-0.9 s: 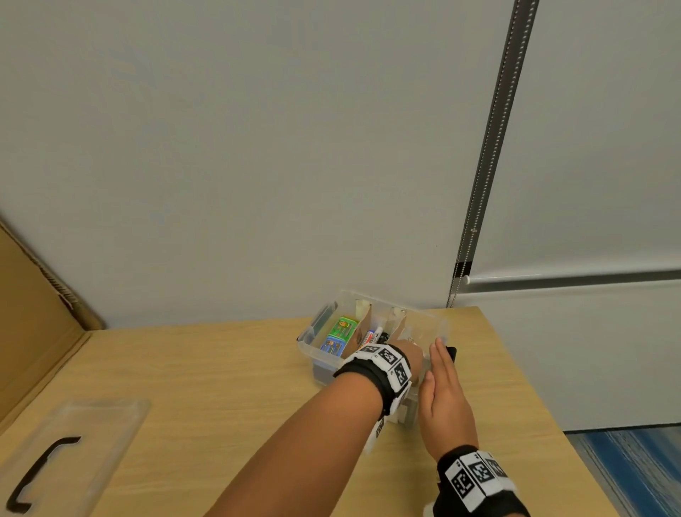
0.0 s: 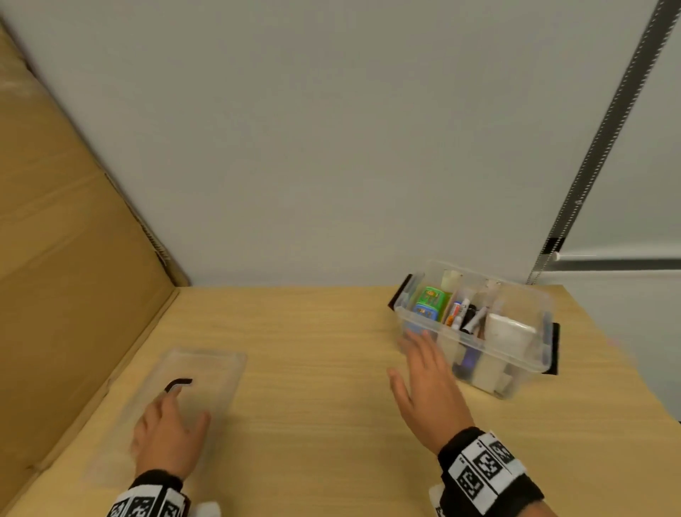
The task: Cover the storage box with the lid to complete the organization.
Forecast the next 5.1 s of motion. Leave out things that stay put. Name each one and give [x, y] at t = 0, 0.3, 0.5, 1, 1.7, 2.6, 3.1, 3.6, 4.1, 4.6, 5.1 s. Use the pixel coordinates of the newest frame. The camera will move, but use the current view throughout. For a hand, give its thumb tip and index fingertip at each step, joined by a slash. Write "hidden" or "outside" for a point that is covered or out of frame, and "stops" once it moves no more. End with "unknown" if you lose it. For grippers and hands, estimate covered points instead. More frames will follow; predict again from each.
clear plastic lid with black handle: [176, 410] [183, 414] [188, 415] [235, 380] [446, 299] [438, 318] [431, 315] stops
clear plastic storage box with stationery: [475, 333] [475, 333] [475, 333] [475, 333] [475, 333] [439, 344] [432, 341] stops
left hand: [205, 413]/[178, 389] [157, 408]/[119, 393] [165, 411]/[131, 393] [186, 358]/[190, 334] [385, 294]/[353, 251] [391, 310]/[380, 287] [393, 313]/[357, 296] [408, 321]/[366, 283] [411, 310]/[369, 300] [419, 308]/[371, 285] [418, 308]/[373, 283]
right hand: [390, 369]/[396, 336] [258, 413]/[262, 382] [227, 418]/[237, 382] [263, 363]/[286, 325] [516, 302]/[529, 311] [512, 324]/[516, 300] [464, 310]/[500, 306] [459, 310]/[501, 294] [459, 310]/[502, 293] [459, 307]/[510, 313] [458, 300]/[509, 289]

